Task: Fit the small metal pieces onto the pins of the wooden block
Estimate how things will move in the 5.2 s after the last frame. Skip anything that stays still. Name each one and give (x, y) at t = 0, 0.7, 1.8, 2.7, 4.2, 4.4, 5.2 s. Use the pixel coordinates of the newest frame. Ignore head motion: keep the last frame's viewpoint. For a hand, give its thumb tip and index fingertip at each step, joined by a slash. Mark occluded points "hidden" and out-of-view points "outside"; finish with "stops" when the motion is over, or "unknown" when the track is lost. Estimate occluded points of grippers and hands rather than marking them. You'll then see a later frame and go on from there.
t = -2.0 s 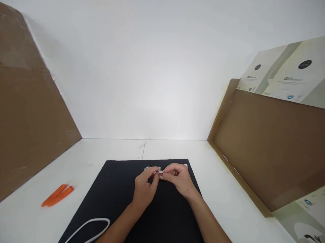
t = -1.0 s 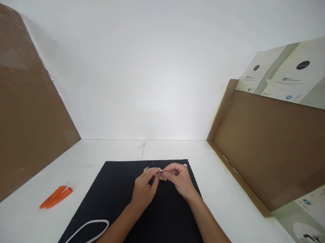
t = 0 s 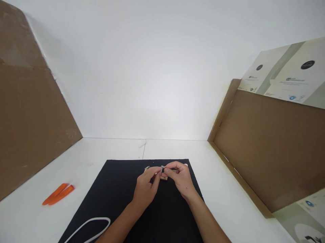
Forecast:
left hand: (159, 173)/(164, 172) (159, 172)/(162, 170) (154, 173)/(156, 175) (159, 184)/(159, 182) (159, 179)/(162, 173) (163, 175)/(164, 176) (158, 165)/(160, 170)
right hand: (165, 169)/(167, 168) (164, 170)/(166, 169) (169, 165)/(169, 164) (171, 162)/(172, 161) (170, 162)/(171, 162) (172, 162)/(173, 162) (168, 165)/(167, 162)

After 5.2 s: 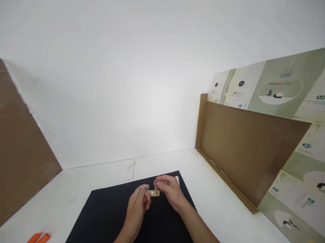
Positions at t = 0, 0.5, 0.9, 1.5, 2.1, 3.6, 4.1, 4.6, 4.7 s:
right hand: (157, 182)/(156, 179) (155, 183)/(155, 180) (156, 183)/(155, 180) (155, 183)/(155, 180) (154, 186)/(155, 184) (153, 188)/(153, 186) (152, 197)/(151, 196) (153, 189)/(154, 186) (153, 190)/(154, 187)

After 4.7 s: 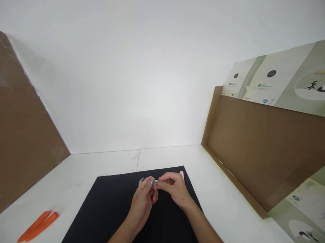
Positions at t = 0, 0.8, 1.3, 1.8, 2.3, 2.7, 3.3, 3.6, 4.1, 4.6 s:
left hand: (155, 179)/(154, 185) (154, 181)/(153, 187) (153, 179)/(153, 185) (153, 179)/(153, 186) (153, 179)/(154, 184) (154, 180)/(154, 185) (154, 181)/(155, 186) (155, 180)/(155, 186) (153, 178)/(154, 184) (148, 175)/(148, 174)
right hand: (158, 183)/(160, 181) (159, 181)/(161, 180) (156, 189)/(159, 189) (157, 189)/(161, 188) (159, 184)/(163, 184) (159, 184)/(162, 185) (157, 184)/(161, 185) (160, 190)/(163, 188) (162, 179)/(165, 179) (164, 178)/(167, 177)

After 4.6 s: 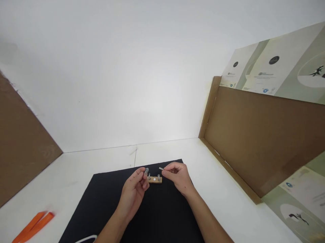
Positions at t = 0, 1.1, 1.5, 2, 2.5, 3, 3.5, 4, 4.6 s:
left hand: (145, 171)/(145, 170) (155, 182)/(157, 182) (154, 180)/(156, 179) (152, 179)/(155, 177) (153, 180)/(156, 178) (153, 179)/(154, 180) (154, 180)/(154, 182) (162, 192)/(162, 182) (164, 192)/(164, 177)

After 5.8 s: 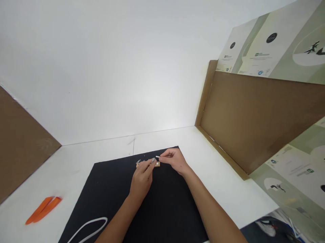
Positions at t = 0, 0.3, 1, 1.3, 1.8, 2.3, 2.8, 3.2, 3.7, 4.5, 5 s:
right hand: (159, 159)/(161, 158) (158, 167)/(159, 165) (159, 168)/(160, 165) (158, 162)/(159, 160) (158, 168)/(159, 165) (157, 160)/(159, 159) (157, 168)/(158, 165) (158, 159)/(160, 157) (159, 165)/(160, 162) (165, 150)/(167, 150) (160, 164)/(161, 162)

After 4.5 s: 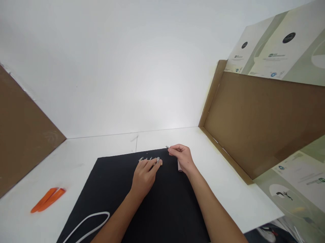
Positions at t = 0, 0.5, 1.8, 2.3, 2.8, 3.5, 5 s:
left hand: (154, 165)/(162, 161) (155, 166)/(162, 161) (156, 166)/(162, 163) (157, 166)/(163, 161) (159, 167)/(163, 162) (163, 172)/(165, 160) (142, 161)/(141, 158)
right hand: (169, 149)/(170, 149) (163, 163)/(164, 161) (162, 165)/(164, 165) (164, 154)/(166, 154) (162, 161)/(163, 162) (165, 156)/(167, 156) (178, 156)/(180, 148)

